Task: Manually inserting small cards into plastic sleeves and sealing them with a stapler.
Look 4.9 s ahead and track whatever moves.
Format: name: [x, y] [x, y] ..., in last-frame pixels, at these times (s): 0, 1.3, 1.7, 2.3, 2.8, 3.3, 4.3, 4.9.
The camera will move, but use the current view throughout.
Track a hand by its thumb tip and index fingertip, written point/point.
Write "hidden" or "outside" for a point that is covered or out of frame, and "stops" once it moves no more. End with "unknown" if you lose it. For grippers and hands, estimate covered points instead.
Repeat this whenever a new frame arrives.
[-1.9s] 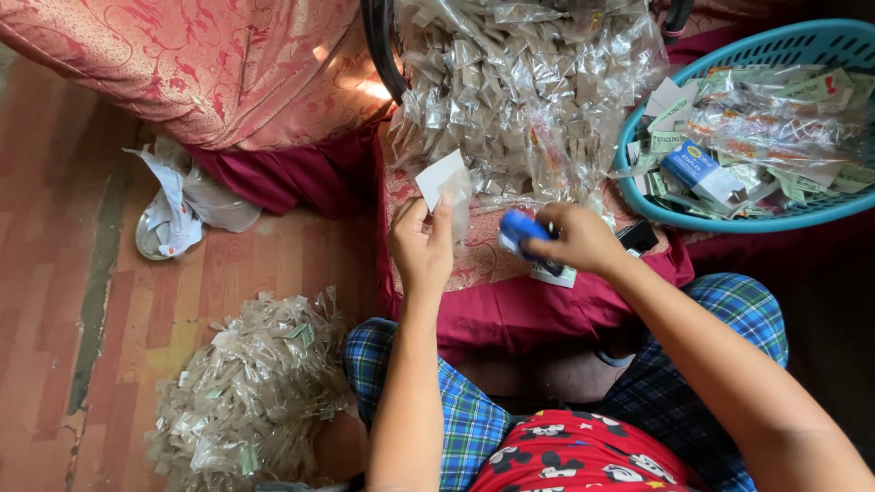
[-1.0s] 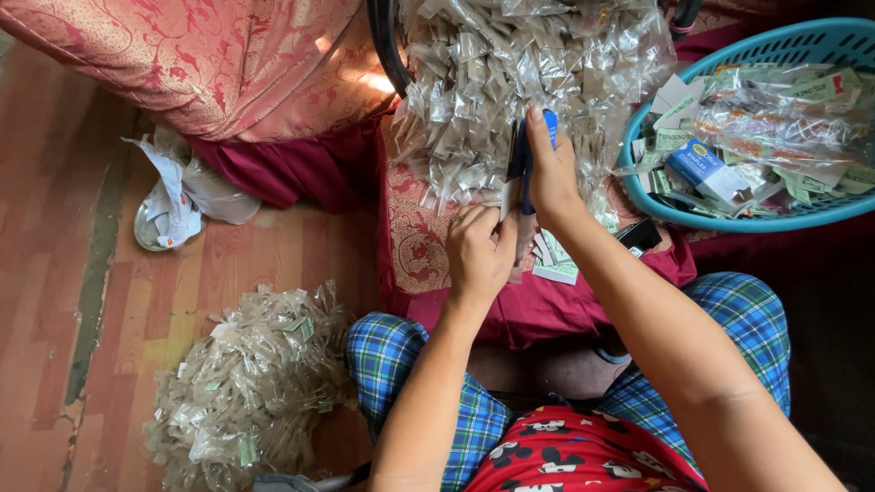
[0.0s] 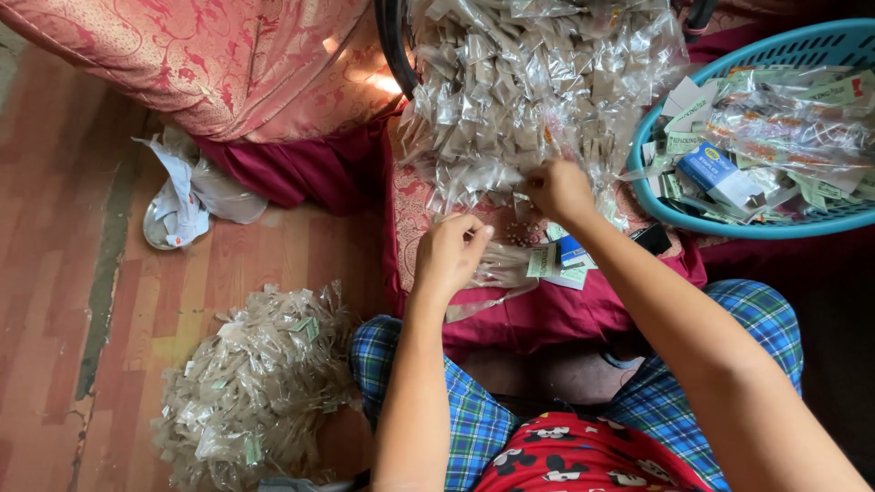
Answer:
bunch of clear plastic sleeves: [526, 184] [484, 234] [483, 234] [498, 214] [502, 216] [510, 216] [529, 239] [524, 232]
left hand: [489, 233]/[485, 239] [463, 208]/[480, 195] [490, 205]/[481, 195] [509, 217]/[450, 165] [525, 217]/[464, 160] [514, 212]/[521, 214] [546, 233]/[550, 234] [521, 216]/[525, 217]
right hand: [524, 189]/[527, 186] [479, 269]/[488, 284] [471, 270]/[479, 282] [495, 208]/[497, 199] [507, 205]/[510, 196] [588, 162]/[594, 157] [587, 170]/[593, 171] [532, 239]/[527, 222]

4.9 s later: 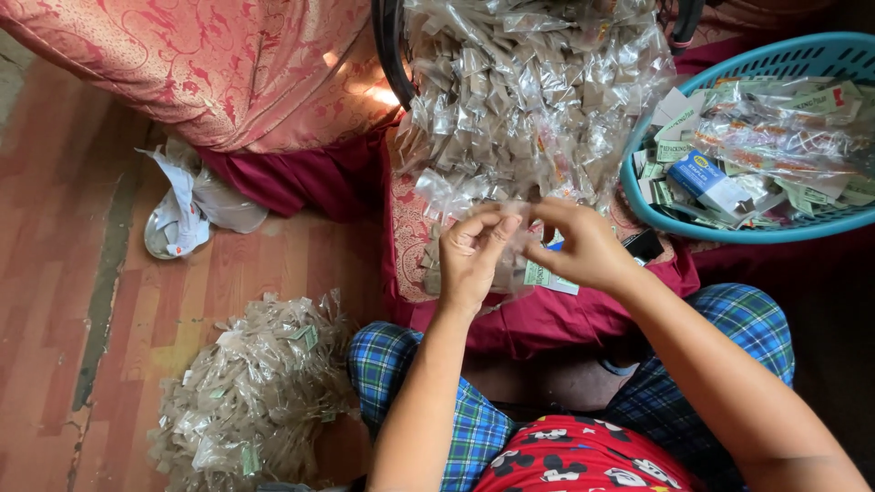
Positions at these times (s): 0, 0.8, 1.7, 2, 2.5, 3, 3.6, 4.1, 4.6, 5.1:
bunch of clear plastic sleeves: [517, 235] [520, 239] [516, 231] [510, 235] [522, 242] [557, 247] [523, 242] [524, 235] [452, 210] [489, 216]
left hand: [513, 219]/[518, 220] [512, 230]/[513, 229] [505, 211]/[511, 218] [507, 219]/[513, 226] [510, 224]/[521, 234] [578, 275]/[577, 277] [517, 221]/[523, 219] [525, 227]/[536, 236] [450, 200]/[464, 204] [490, 214]/[496, 216]
right hand: [525, 243]/[520, 225] [551, 217]/[543, 215] [543, 202]/[545, 200] [514, 219]/[521, 195] [527, 209]/[529, 206] [530, 197]/[523, 193] [506, 219]/[519, 182] [521, 207]/[521, 203] [561, 212]/[565, 194] [505, 204]/[511, 198]

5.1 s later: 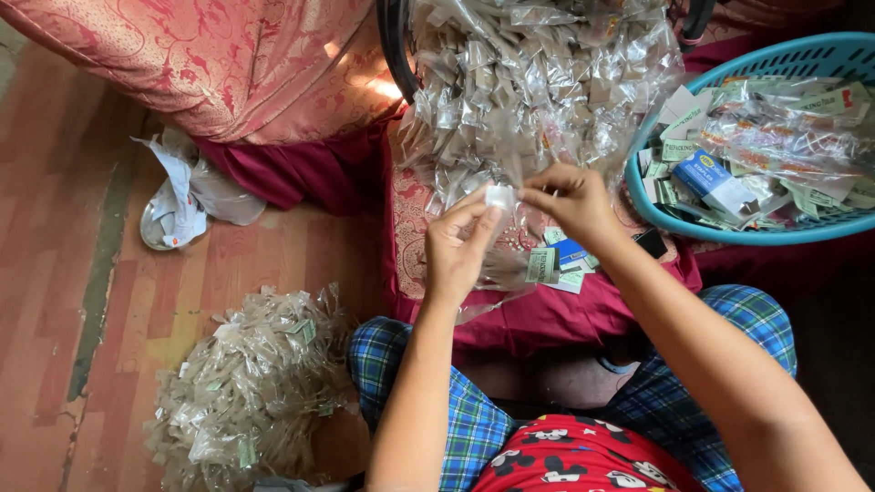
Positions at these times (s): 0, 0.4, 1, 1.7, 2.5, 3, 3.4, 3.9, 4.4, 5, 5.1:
blue stapler: [570, 253] [570, 253] [570, 253] [570, 253] [570, 253] [570, 253] [570, 253] [570, 253] [570, 253] [541, 211] [559, 174]
bundle of plastic sleeves with header card: [503, 268] [503, 268] [503, 268] [503, 268] [501, 267] [521, 233] [519, 208] [521, 210] [530, 221] [466, 205] [477, 208]
bunch of clear plastic sleeves: [495, 212] [522, 233] [536, 236] [518, 233] [633, 217] [635, 256] [517, 243] [514, 247] [516, 241] [465, 224] [474, 227]
left hand: [497, 209]/[503, 212] [525, 230]/[525, 240] [541, 232]/[543, 241] [517, 213]/[526, 213] [556, 275]/[545, 240] [493, 213]/[492, 211] [481, 207]/[471, 177] [491, 215]/[487, 179] [514, 215]/[503, 234] [455, 200]/[452, 221] [460, 202]/[463, 222]
right hand: [511, 200]/[517, 194] [540, 186]/[522, 177] [542, 179]/[548, 174] [511, 203]/[514, 197] [687, 151]/[681, 162] [683, 162]/[670, 174] [505, 207]/[557, 146] [499, 208]/[562, 147] [505, 208]/[510, 200] [534, 229]/[551, 209] [533, 189]/[550, 169]

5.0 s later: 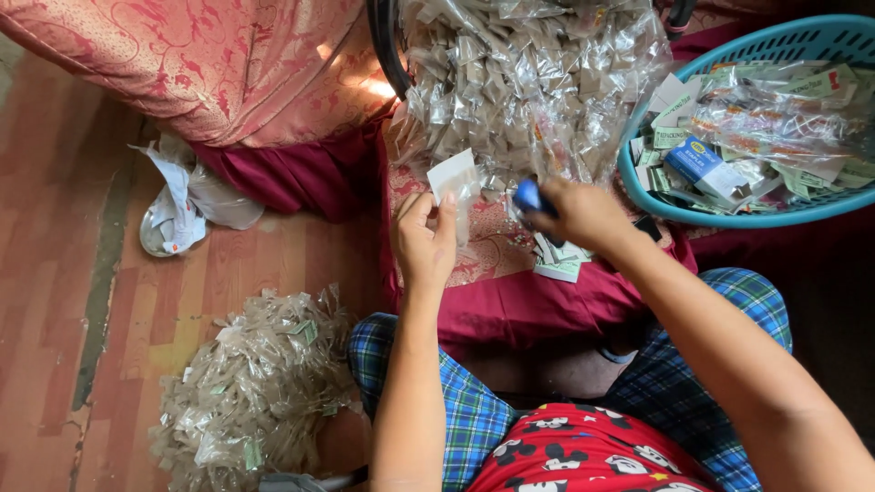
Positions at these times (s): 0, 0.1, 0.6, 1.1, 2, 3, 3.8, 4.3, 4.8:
blue stapler: [533, 202] [548, 164] [523, 150] [531, 160] [523, 215] [554, 247] stops
black hole punch: [645, 230] [645, 230] [645, 230] [645, 230] [645, 230] [641, 235] [562, 246] [691, 266] [659, 245]
bundle of plastic sleeves with header card: [457, 195] [466, 198] [500, 221] [519, 236] [487, 228] [502, 238] [513, 248] [329, 223] hidden
bunch of clear plastic sleeves: [459, 219] [469, 221] [500, 237] [519, 249] [487, 248] [496, 251] [508, 258] [356, 228] hidden
left hand: [449, 195]/[446, 216] [454, 197]/[458, 217] [488, 208]/[484, 226] [510, 219]/[505, 233] [483, 208]/[478, 213] [486, 208]/[492, 216] [509, 216]/[508, 221] [253, 234]/[253, 244] [261, 255]/[215, 247]
right hand: [529, 223]/[545, 203] [526, 182]/[543, 162] [511, 117]/[497, 134] [547, 105]/[528, 153] [506, 234]/[524, 208] [639, 242]/[636, 209] [555, 248]/[543, 222] [676, 273]/[643, 251] [631, 216]/[589, 211]

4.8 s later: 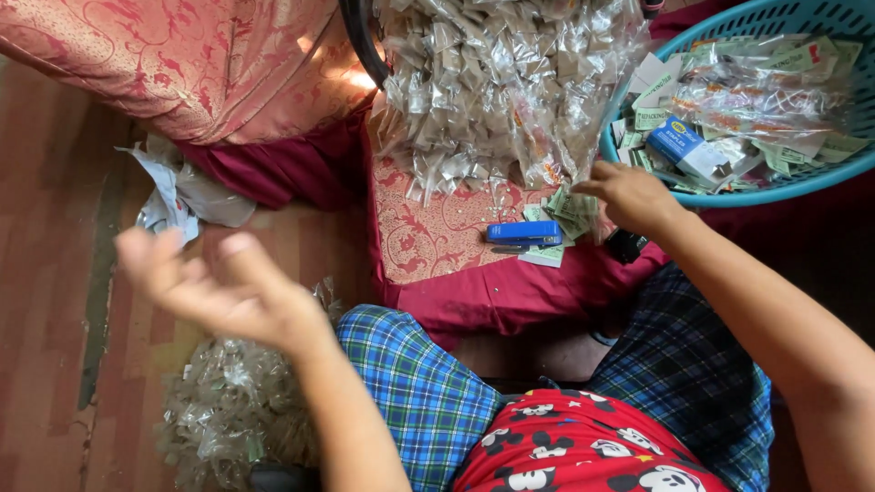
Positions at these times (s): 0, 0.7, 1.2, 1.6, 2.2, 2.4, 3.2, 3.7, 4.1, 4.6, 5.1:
bunch of clear plastic sleeves: hidden [527, 202] [516, 201] [502, 194] [506, 194] [511, 192] [520, 205] [493, 207] [492, 197] [510, 206] [478, 200]
left hand: [231, 242]/[182, 235] [524, 205]/[530, 216] [499, 195]/[510, 198] [493, 196]/[501, 189] [501, 198]/[509, 204] [511, 199]/[515, 206] [527, 206]/[531, 214] [497, 195]/[508, 201] [497, 195]/[505, 197] [519, 207]/[523, 211] [471, 187]/[482, 189]
right hand: [617, 196]/[575, 192] [515, 177]/[513, 181] [517, 172]/[522, 170] [502, 191]/[518, 167] [505, 197]/[514, 181] [510, 185]/[512, 187] [518, 180]/[522, 178] [567, 131]/[580, 123] [584, 122]/[581, 112] [526, 146]/[525, 132] [498, 172]/[504, 157]

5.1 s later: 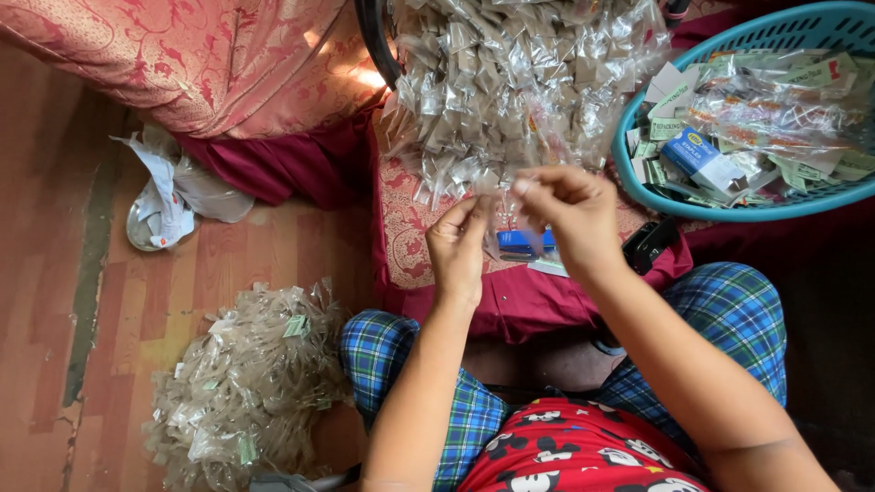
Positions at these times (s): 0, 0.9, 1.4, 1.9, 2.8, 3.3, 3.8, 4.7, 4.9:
bunch of clear plastic sleeves: [492, 212] [499, 204] [482, 195] [511, 202] [491, 221] [504, 216] [508, 224] [515, 233] [513, 232]
left hand: [485, 198]/[496, 201] [511, 204]/[521, 208] [481, 195]/[492, 203] [528, 210]/[532, 218] [485, 207]/[495, 196] [499, 204]/[508, 199] [495, 204]/[503, 202] [522, 213]/[530, 215] [514, 216]/[520, 222]
right hand: [514, 185]/[521, 169] [496, 192]/[497, 190] [530, 110]/[543, 114] [502, 170]/[509, 169] [482, 208]/[503, 162] [495, 189]/[496, 175] [498, 192]/[494, 182] [505, 205]/[509, 199] [528, 174]/[532, 178]

